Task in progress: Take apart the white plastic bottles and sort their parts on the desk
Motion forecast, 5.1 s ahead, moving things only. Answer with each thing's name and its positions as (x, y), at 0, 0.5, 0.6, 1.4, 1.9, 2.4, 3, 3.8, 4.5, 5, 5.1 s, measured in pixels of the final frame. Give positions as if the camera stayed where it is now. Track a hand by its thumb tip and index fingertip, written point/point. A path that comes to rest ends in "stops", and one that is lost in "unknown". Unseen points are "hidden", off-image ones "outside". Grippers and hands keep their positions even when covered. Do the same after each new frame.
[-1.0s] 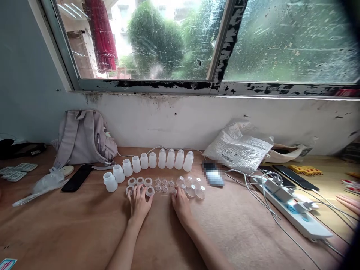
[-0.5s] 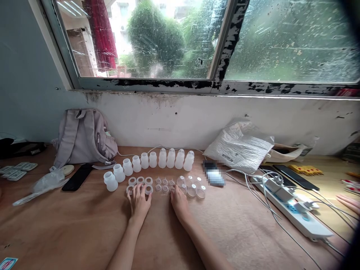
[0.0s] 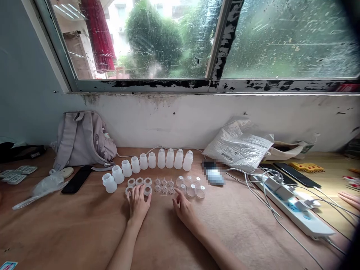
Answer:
white plastic baby bottle: (161, 160) (161, 160) (162, 160) (168, 200) (174, 200) (181, 207) (183, 209) (163, 204) (169, 220) (167, 225) (167, 225)
clear plastic bottle cap: (161, 151) hidden hidden hidden (179, 186) (192, 194) (192, 194) (203, 202) stops
white screw collar with clear nipple: (161, 154) hidden hidden hidden (178, 189) (189, 197) (189, 198) (166, 192) (174, 200) (176, 203) (176, 203)
left hand: (149, 193)/(147, 186) (165, 159)/(164, 149) (166, 155)/(165, 148) (173, 201)/(170, 190) (180, 207)/(174, 190) (185, 219)/(186, 200) (187, 221)/(187, 204) (170, 208)/(164, 196) (177, 217)/(175, 204) (167, 212)/(177, 220) (167, 212)/(177, 220)
right hand: (176, 199)/(175, 189) (183, 200)/(180, 193) (184, 200)/(181, 193) (186, 199)/(182, 194) (189, 199)/(185, 193) (194, 195)/(191, 190) (193, 194)/(187, 190) (205, 203)/(206, 197) (168, 197)/(171, 198) (177, 205)/(169, 197) (176, 206)/(170, 200)

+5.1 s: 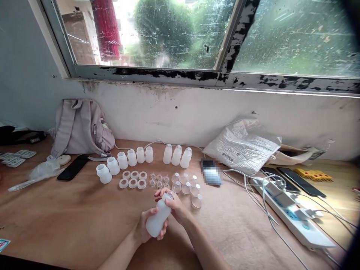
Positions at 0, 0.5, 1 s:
white plastic baby bottle: (157, 219) (158, 215) (152, 214)
white screw collar with clear nipple: (167, 200) (163, 195) (163, 194)
left hand: (158, 207)/(167, 216) (159, 205)/(166, 209) (150, 202)/(165, 209)
right hand: (166, 203)/(161, 196) (166, 194)/(163, 195) (172, 194)/(163, 189)

